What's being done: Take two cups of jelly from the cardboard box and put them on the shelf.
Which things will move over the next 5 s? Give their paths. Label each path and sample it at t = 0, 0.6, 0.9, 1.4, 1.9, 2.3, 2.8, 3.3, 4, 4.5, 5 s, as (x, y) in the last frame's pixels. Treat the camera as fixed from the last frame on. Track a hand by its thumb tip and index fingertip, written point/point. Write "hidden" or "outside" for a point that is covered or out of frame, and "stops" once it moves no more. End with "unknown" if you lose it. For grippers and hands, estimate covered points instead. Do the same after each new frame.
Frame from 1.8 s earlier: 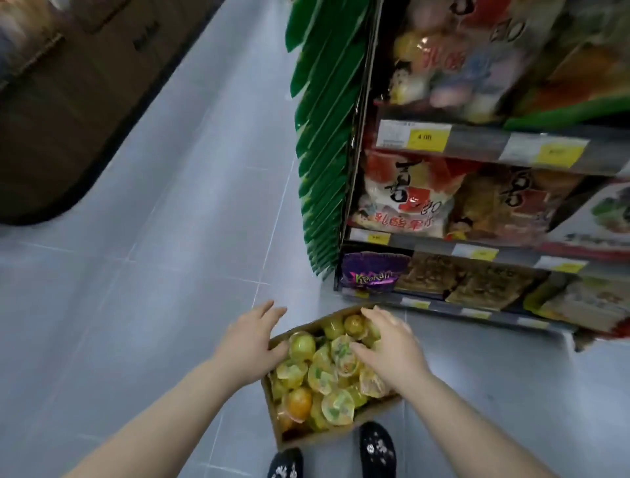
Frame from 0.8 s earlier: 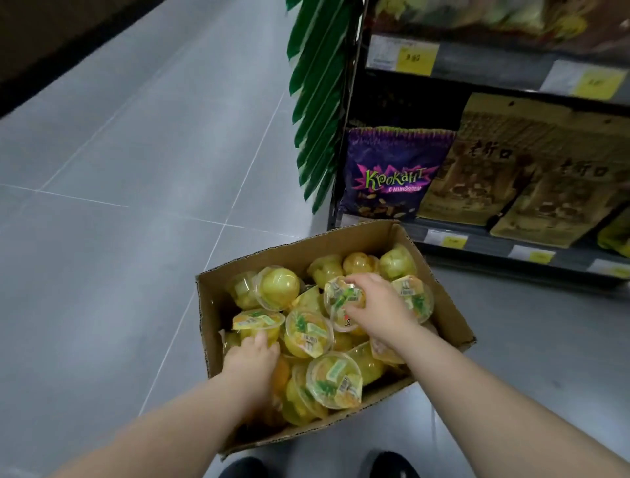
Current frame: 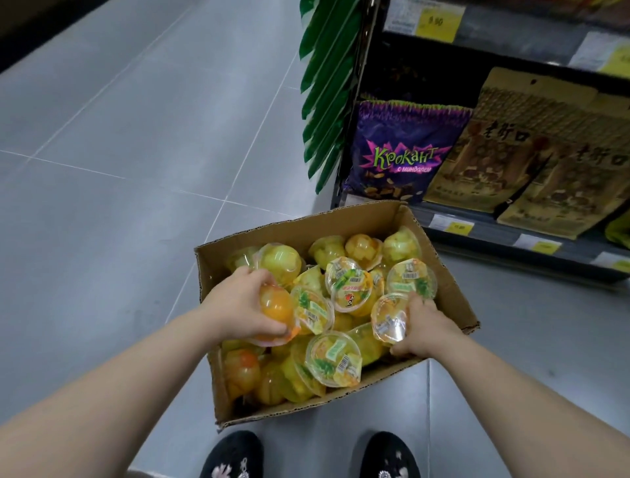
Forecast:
orange jelly cup: (276, 310) (310, 228) outside hidden hidden hidden hidden hidden hidden hidden hidden
orange jelly cup: (391, 318) (394, 266) (441, 146) hidden hidden hidden hidden hidden hidden hidden hidden
left hand: (290, 330)/(278, 281) (305, 214)/(302, 228) (347, 32)/(354, 105) unknown
right hand: (388, 352)/(411, 292) (377, 264)/(410, 250) (437, 114)/(431, 145) unknown

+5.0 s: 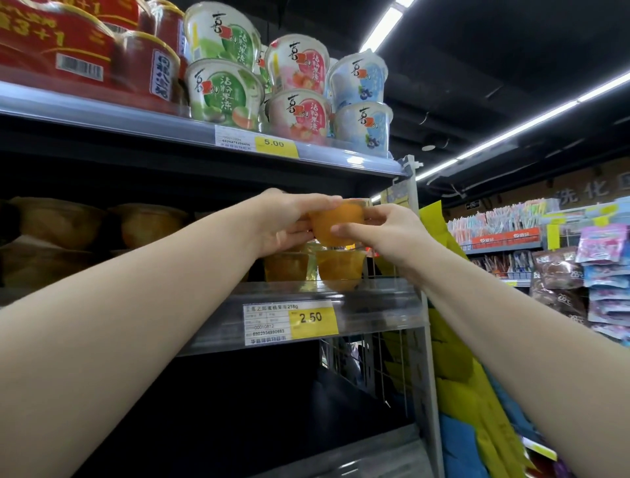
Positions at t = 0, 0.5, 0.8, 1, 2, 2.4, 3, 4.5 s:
orange jelly cup: (338, 222) (336, 232) (336, 229) (338, 232) (329, 235) stops
left hand: (346, 203)/(328, 205) (296, 248)/(310, 234) (298, 261)/(334, 245) (301, 264)/(338, 252) (298, 253)/(304, 248) (92, 353)/(117, 265) unknown
right hand: (329, 226)/(350, 213) (327, 233)/(357, 229) (354, 242)/(347, 231) (352, 249)/(350, 255) (334, 253)/(337, 268) (204, 340)/(237, 280) unknown

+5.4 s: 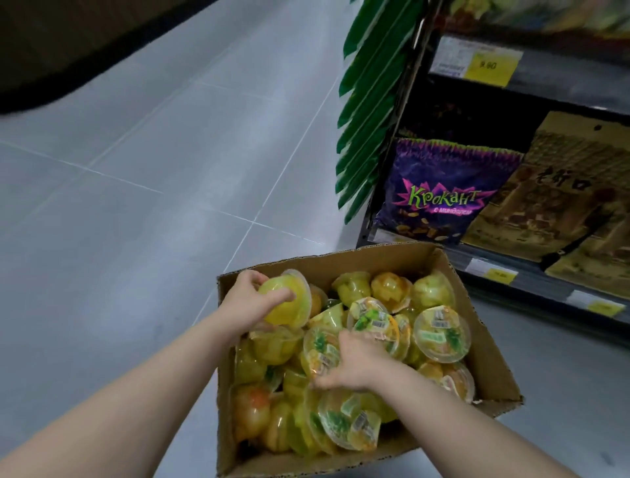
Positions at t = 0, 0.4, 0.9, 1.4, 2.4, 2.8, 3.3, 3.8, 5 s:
yellow jelly cup: (285, 299) (275, 286) outside hidden hidden hidden hidden hidden hidden
yellow jelly cup: (323, 352) (326, 331) (571, 78) hidden hidden hidden hidden hidden hidden
left hand: (293, 291)/(272, 277) (284, 264)/(282, 266) unknown
right hand: (310, 380)/(339, 331) (316, 353)/(349, 313) (507, 106)/(569, 119) unknown

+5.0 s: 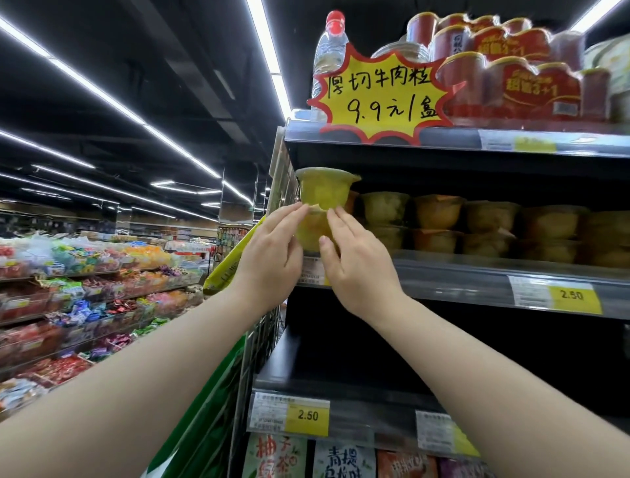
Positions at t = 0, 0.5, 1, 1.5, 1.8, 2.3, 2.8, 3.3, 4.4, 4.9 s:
left hand: (294, 236)/(305, 205) (290, 253)/(299, 212) outside/(252, 477) unknown
right hand: (322, 234)/(329, 205) (337, 243)/(347, 205) outside/(346, 473) unknown

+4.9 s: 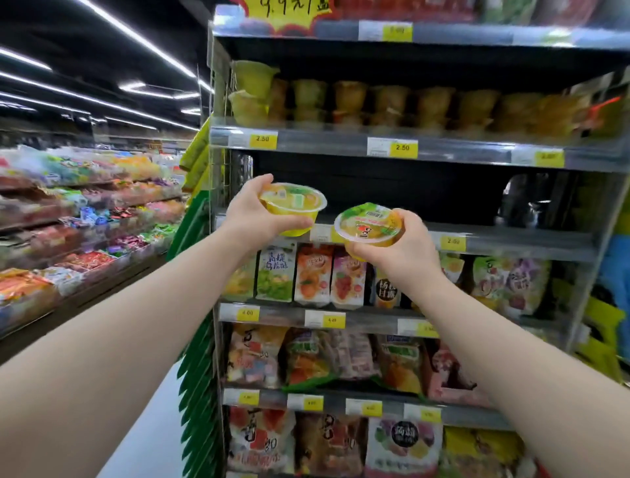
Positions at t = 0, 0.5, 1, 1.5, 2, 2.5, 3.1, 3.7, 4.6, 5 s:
yellow jelly cup: (292, 207) (270, 103) (255, 71) (259, 74) (298, 80) stops
yellow fruit jelly cup: (367, 228) (342, 117) (302, 109) (296, 112) stops
left hand: (312, 217)/(272, 172) (290, 112)/(248, 73) (272, 79)/(230, 44) (275, 82)/(234, 43) (307, 77)/(274, 42) (269, 104)/(281, 89) (285, 104)/(292, 85) (285, 130)/(286, 107) (193, 416)/(189, 362) outside/(168, 469)
right hand: (348, 244)/(384, 208) (326, 131)/(360, 100) (288, 98)/(317, 98) (293, 95)/(315, 82) (291, 94)/(301, 86) (289, 83)/(316, 85) (309, 105)/(308, 93) (304, 127)/(310, 107) (241, 413)/(255, 361) outside/(222, 460)

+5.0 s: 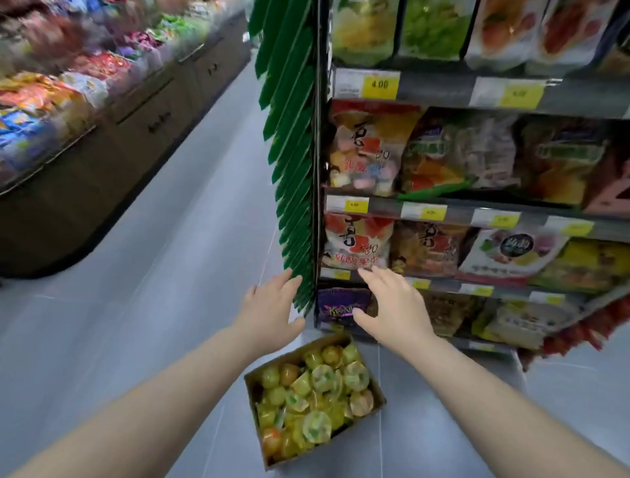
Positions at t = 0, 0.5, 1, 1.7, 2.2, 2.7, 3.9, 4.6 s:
yellow fruit jelly cup: (302, 384) (302, 384) (303, 379) (297, 378) (282, 385) (297, 354) hidden hidden
yellow fruit jelly cup: (323, 377) (323, 377) (323, 377) (321, 381) (318, 374) (337, 352) hidden hidden
left hand: (304, 312)/(300, 268) (312, 384)/(308, 358) (310, 378)/(282, 376) (295, 377)/(293, 380) (274, 374)/(287, 380) (295, 345)/(300, 344) unknown
right hand: (351, 304)/(358, 263) (344, 375)/(346, 352) (335, 393)/(332, 371) (326, 386)/(327, 366) (306, 382)/(321, 362) (325, 357)/(344, 340) unknown

